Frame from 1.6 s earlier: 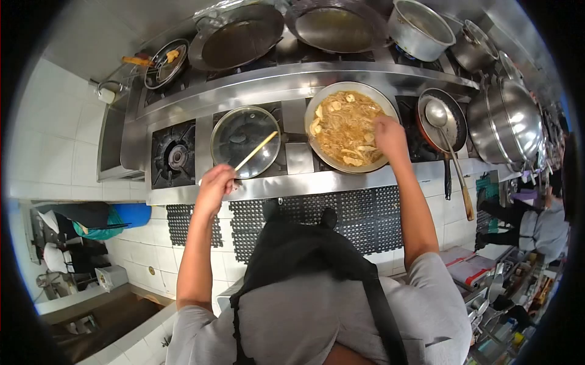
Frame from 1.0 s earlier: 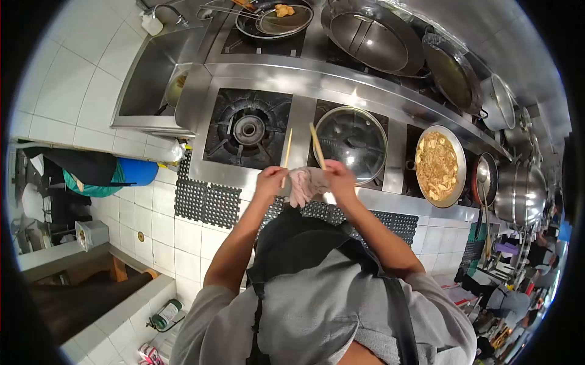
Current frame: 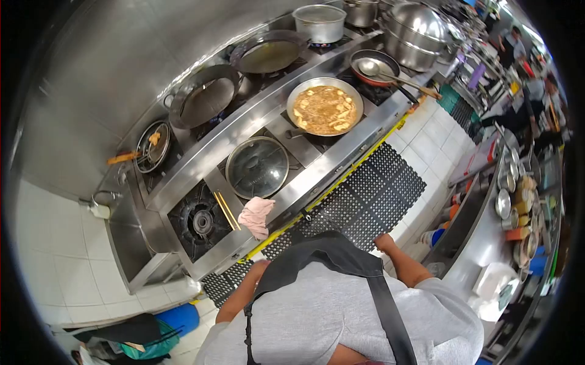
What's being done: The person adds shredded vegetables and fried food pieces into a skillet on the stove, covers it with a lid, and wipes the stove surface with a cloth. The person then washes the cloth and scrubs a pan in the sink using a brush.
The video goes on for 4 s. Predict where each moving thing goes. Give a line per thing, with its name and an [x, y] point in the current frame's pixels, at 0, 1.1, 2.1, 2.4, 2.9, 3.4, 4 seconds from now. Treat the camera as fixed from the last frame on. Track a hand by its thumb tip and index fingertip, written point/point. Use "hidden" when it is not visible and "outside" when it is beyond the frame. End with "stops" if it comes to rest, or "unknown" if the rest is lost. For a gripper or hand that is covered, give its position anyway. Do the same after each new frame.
skillet with noodles: [324, 107] [325, 107] [334, 110] [342, 115] stops
left hand: [275, 265]/[272, 264] [302, 132]/[291, 130] [297, 132]/[282, 130] [300, 181]/[298, 181] [337, 167]/[338, 175] stops
right hand: [377, 244]/[378, 245] [357, 315]/[357, 316] [350, 311]/[348, 315] [367, 297]/[362, 299] [340, 323]/[334, 326] stops

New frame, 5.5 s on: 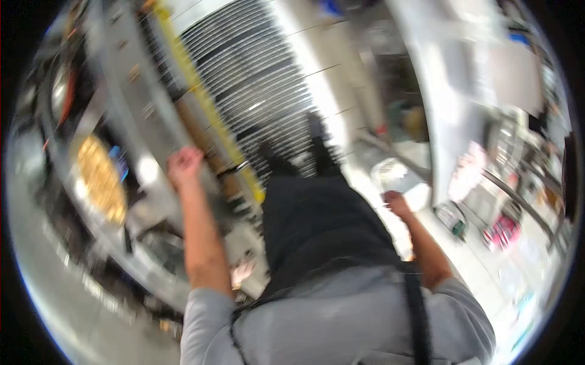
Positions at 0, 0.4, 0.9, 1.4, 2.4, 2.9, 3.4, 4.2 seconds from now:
steel cup of shredded carrots: hidden hidden hidden hidden [202, 247] [179, 256] [147, 249] [117, 256]
handful of shredded carrots: hidden hidden hidden hidden hidden hidden [146, 268] [66, 219]
left hand: [174, 153]/[176, 161] [196, 149]/[204, 146] [296, 127]/[293, 129] [249, 164]/[249, 170] [143, 321]/[145, 252] [163, 294]/[160, 258] [137, 280]/[128, 260] [119, 282]/[106, 262]
right hand: [383, 204]/[381, 200] [399, 208]/[398, 204] unknown

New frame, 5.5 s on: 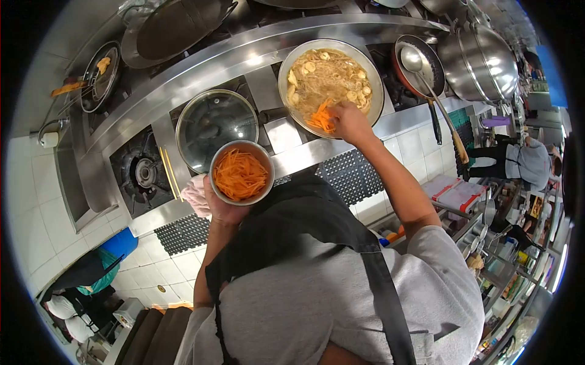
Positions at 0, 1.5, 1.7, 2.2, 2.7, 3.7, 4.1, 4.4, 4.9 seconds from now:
steel cup of shredded carrots: [241, 172] [270, 142] [286, 132] [303, 124] [278, 144] [216, 191] [203, 180] [242, 152] [325, 214]
handful of shredded carrots: hidden hidden [286, 130] [305, 124] [320, 65] [295, 83] [302, 82] stops
left hand: [211, 172]/[236, 156] [247, 134]/[275, 126] [261, 125]/[287, 118] [277, 117]/[305, 110] [253, 144]/[274, 127] [191, 190]/[208, 175] [180, 178]/[199, 163] [213, 143]/[241, 133] [318, 196]/[342, 205]
right hand: [333, 122]/[329, 109] [257, 147]/[255, 139] [280, 139]/[277, 128] [310, 132]/[300, 118] [324, 76]/[317, 66] [302, 83]/[301, 71] [317, 65]/[320, 63] [278, 116]/[278, 107] [324, 269]/[345, 251]

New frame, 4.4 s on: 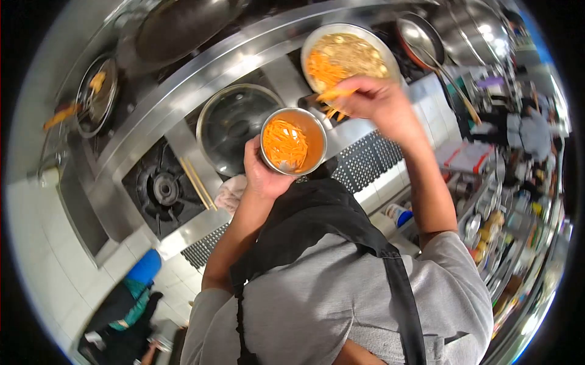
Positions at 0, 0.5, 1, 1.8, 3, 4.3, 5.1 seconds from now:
steel cup of shredded carrots: [292, 142] [383, 191] [418, 348] outside hidden hidden hidden
steel cup of shredded cabbage: hidden hidden outside outside [449, 326] [361, 135] [388, 109]
handful of shredded cabbage: hidden hidden hidden hidden hidden [358, 141] [407, 78]
left hand: [258, 138]/[288, 124] [376, 174]/[395, 179] [413, 346]/[423, 343] outside [443, 305]/[459, 277] [321, 127]/[348, 121] [351, 110]/[368, 96]
right hand: [340, 99]/[336, 90] [399, 242]/[412, 220] outside/[420, 364] outside [434, 318]/[455, 313] [349, 152]/[338, 136] [392, 88]/[385, 72]

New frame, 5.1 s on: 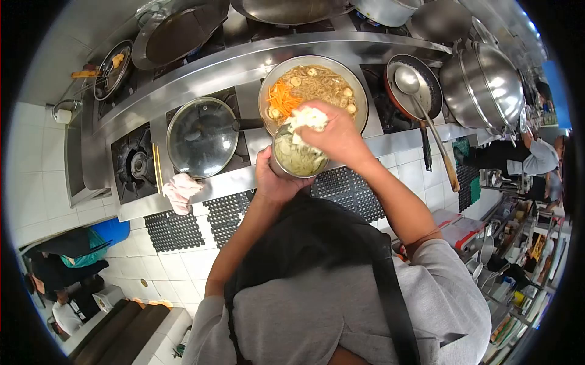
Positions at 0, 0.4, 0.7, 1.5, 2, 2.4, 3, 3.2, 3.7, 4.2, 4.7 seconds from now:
steel cup of shredded cabbage: [299, 152] [279, 153] [257, 169] [261, 165] [273, 164] [275, 167] [289, 158] [294, 152] [289, 151] [259, 177] [265, 167]
handful of shredded cabbage: [308, 119] [327, 109] [317, 124] [296, 128] [296, 128] [296, 128] [296, 128] [296, 128] hidden hidden hidden
handful of shredded cabbage: hidden hidden hidden hidden hidden hidden [293, 158] [299, 145] [315, 117] [323, 127] [325, 127]
left hand: [267, 147]/[297, 137] [244, 154]/[274, 139] [221, 173]/[250, 154] [227, 168]/[252, 149] [245, 161]/[272, 148] [249, 164]/[275, 151] [262, 152]/[290, 142] [265, 146]/[294, 136] [258, 144]/[288, 132] [227, 173]/[250, 157] [229, 166]/[259, 150]
right hand: [300, 130]/[300, 112] [324, 116]/[327, 101] [318, 131]/[316, 115] [295, 137]/[286, 131] [280, 181]/[266, 164] [278, 178]/[268, 167] [296, 159]/[287, 153] [305, 147]/[293, 139] [325, 117]/[320, 105] [334, 130]/[329, 119] [271, 176]/[259, 167]

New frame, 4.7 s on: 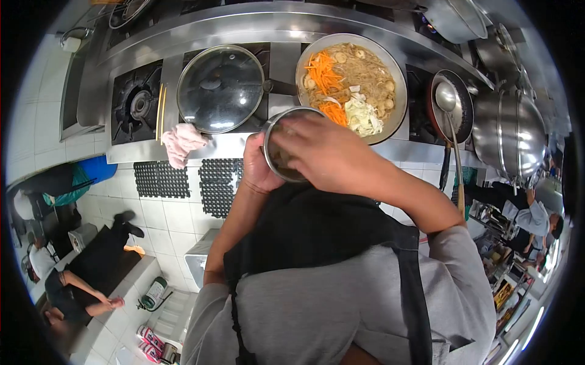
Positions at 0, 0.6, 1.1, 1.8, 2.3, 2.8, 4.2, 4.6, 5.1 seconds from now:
steel cup of shredded cabbage: [294, 144] [306, 161] [308, 109] [325, 88] [304, 97] [249, 154] [266, 143] [237, 144] [202, 137]
handful of shredded cabbage: hidden hidden hidden [327, 68] [346, 49] [338, 64] [324, 61] [336, 66] [336, 66]
left hand: [253, 132]/[292, 122] [279, 148]/[306, 147] [283, 98]/[305, 97] [296, 78]/[323, 80] [266, 91]/[295, 88] [211, 158]/[241, 141] [233, 126]/[261, 122] [206, 125]/[235, 125] [184, 113]/[210, 117]
right hand: [305, 159]/[294, 145] [306, 179]/[299, 160] [301, 119]/[288, 111] [325, 63]/[329, 60] [345, 39]/[351, 37] [341, 55]/[342, 38] [336, 66]/[336, 52] [366, 100]/[367, 100] [368, 127]/[372, 125]

